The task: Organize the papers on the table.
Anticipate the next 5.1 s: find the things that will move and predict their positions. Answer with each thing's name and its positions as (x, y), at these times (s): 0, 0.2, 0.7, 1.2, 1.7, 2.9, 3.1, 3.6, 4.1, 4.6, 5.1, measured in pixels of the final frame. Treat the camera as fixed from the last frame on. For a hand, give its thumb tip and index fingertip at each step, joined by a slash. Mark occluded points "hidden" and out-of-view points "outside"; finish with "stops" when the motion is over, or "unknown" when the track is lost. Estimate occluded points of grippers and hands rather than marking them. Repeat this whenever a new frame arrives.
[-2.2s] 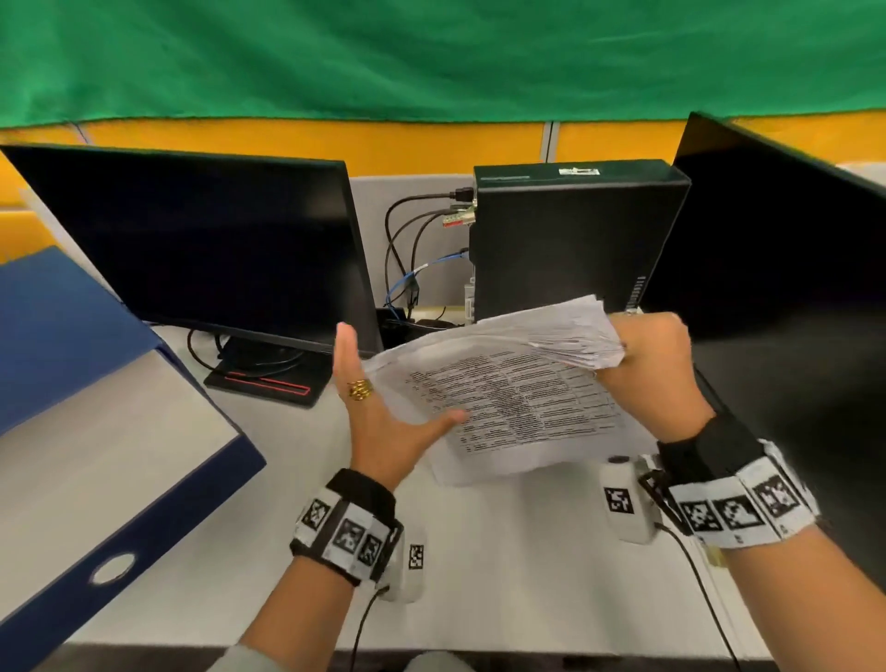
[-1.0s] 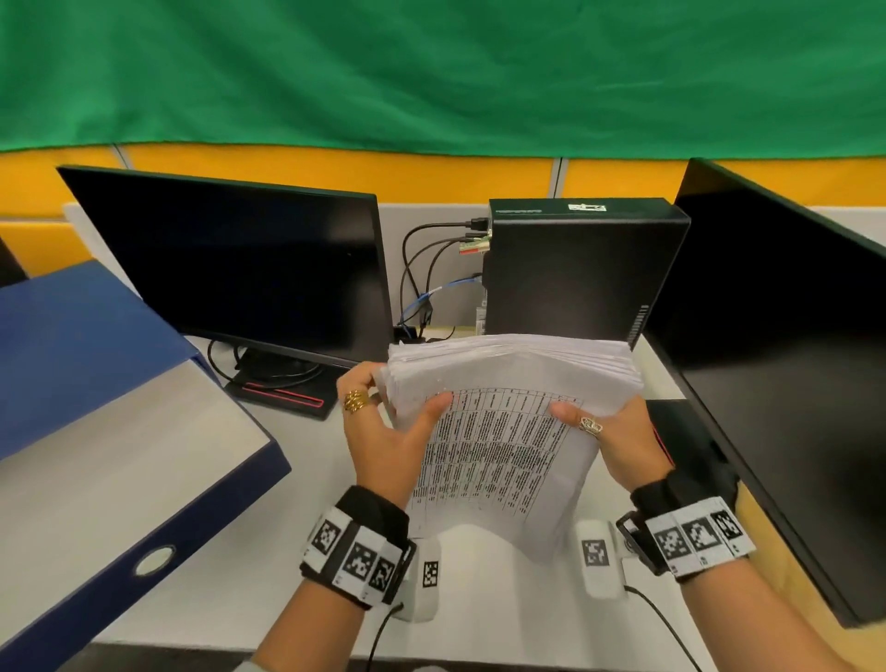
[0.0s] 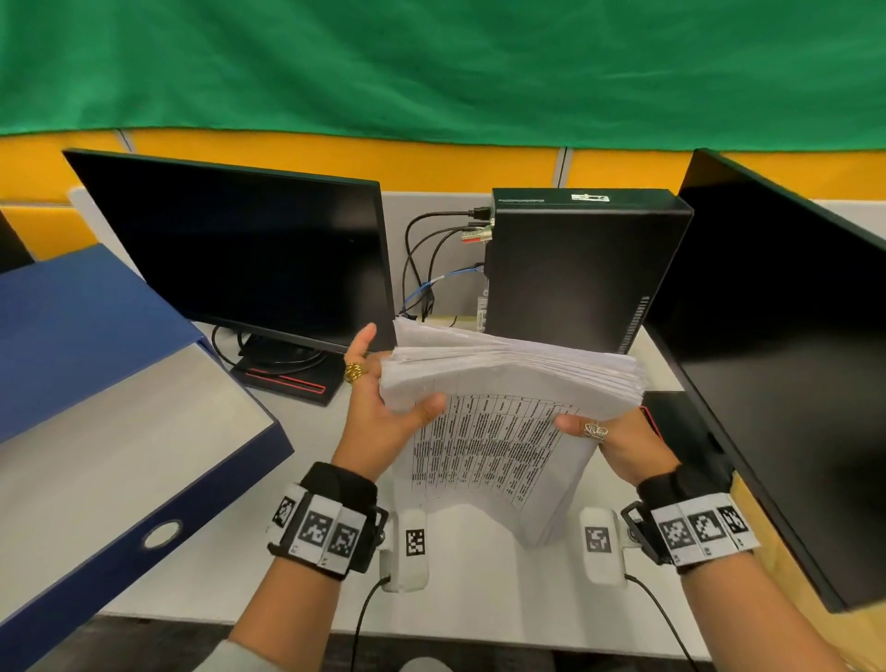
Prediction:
thick stack of printed papers: (501, 423) (501, 429) (500, 426) (503, 375) (483, 393) (491, 393) (494, 390) (491, 391) stops
left hand: (442, 399)/(383, 323) (466, 412)/(422, 329) (454, 409)/(447, 366) (461, 368)/(441, 335) (446, 398)/(433, 359) (419, 367)/(406, 353) (433, 371)/(406, 338) (452, 379)/(437, 338) (444, 404)/(430, 366) (442, 406)/(439, 386) (445, 405)/(443, 380)
right hand: (566, 430)/(552, 373) (564, 429)/(545, 382) (601, 385)/(601, 358) (600, 331)/(577, 338) (518, 381)/(525, 345) (533, 390)/(538, 355) (535, 397)/(532, 358) (525, 378)/(537, 348) (535, 409)/(546, 377) (527, 404)/(537, 370) (577, 310)/(574, 320)

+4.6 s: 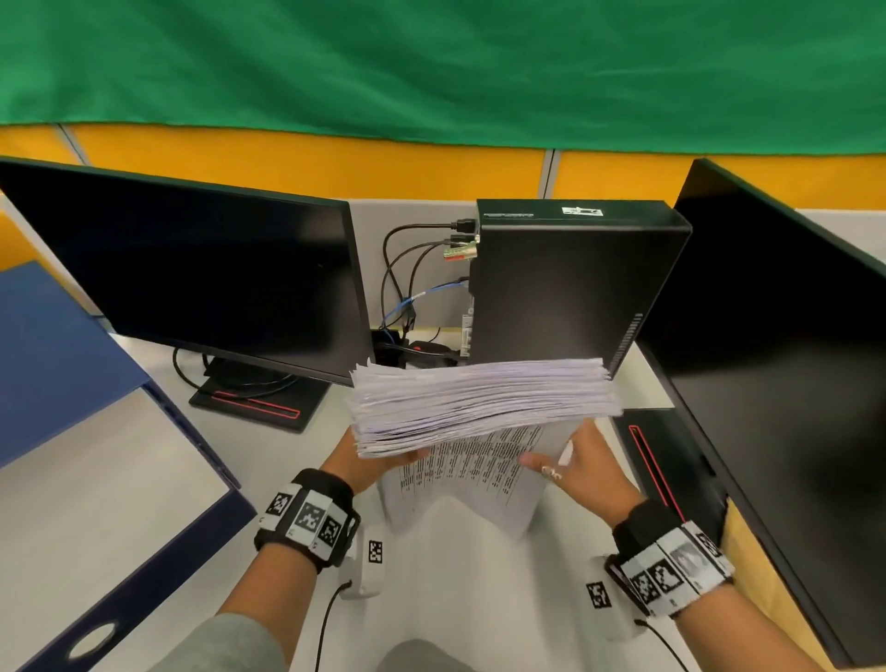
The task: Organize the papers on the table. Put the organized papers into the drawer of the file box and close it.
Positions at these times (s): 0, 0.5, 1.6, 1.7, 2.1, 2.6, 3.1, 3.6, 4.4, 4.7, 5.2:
thick stack of printed papers: (476, 434) (473, 434) (494, 436) (490, 437) (473, 440) (474, 439) (461, 425) (246, 523) (157, 666) (141, 626) (97, 580)
left hand: (425, 449)/(421, 423) (427, 450)/(425, 418) (497, 396)/(491, 358) (486, 386)/(470, 362) (424, 357)/(393, 362) (423, 412)/(381, 371) (430, 423)/(395, 401) (134, 497)/(113, 474) outside outside outside
right hand: (518, 450)/(528, 407) (573, 351)/(570, 361) (513, 421)/(517, 376) (513, 424)/(514, 378) (513, 420)/(515, 379) (518, 427)/(518, 384) (500, 420)/(504, 389) (294, 447)/(291, 387) (175, 494)/(185, 461) (164, 485)/(183, 461) (126, 477)/(134, 458)

